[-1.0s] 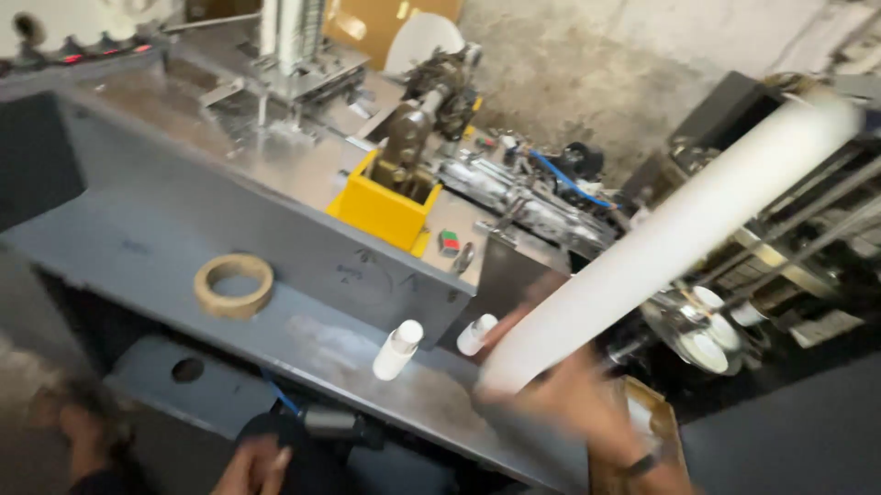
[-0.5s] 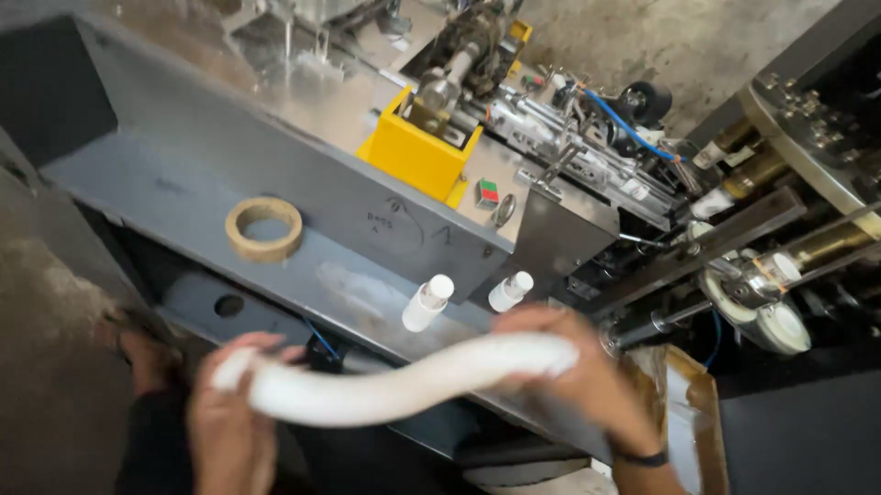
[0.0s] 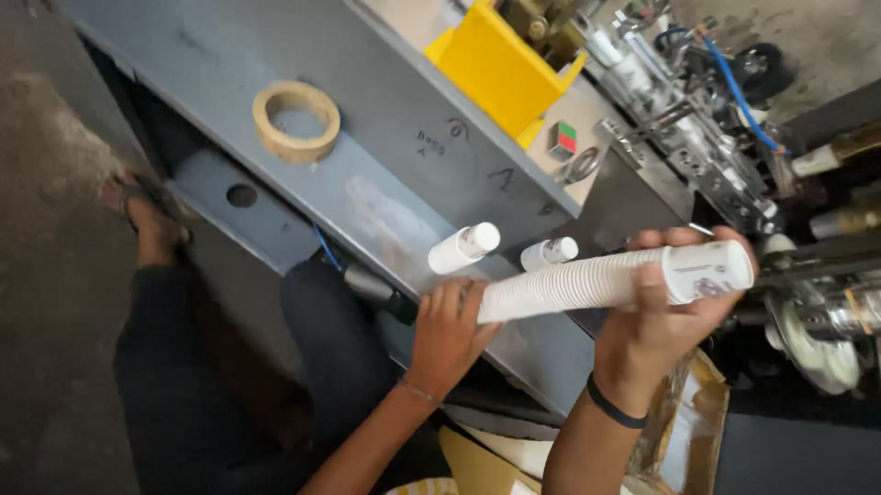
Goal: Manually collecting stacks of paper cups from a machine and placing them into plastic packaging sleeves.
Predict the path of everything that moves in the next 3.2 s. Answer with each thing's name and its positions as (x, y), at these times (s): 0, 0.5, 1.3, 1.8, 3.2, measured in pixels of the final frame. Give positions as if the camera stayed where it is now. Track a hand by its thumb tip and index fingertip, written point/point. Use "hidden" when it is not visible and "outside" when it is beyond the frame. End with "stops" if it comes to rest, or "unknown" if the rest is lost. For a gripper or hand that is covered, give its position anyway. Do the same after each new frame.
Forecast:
long stack of white paper cups: (606, 281) (595, 251) (550, 296) (653, 333) (537, 321)
left hand: (499, 329)/(487, 287) (488, 299)/(464, 265) (506, 331)/(485, 298) (504, 332)/(484, 298) (512, 348)/(512, 319)
right hand: (668, 265)/(719, 249) (486, 288)/(508, 250) (530, 309)/(556, 272) (555, 332)/(591, 292) (556, 333)/(595, 301)

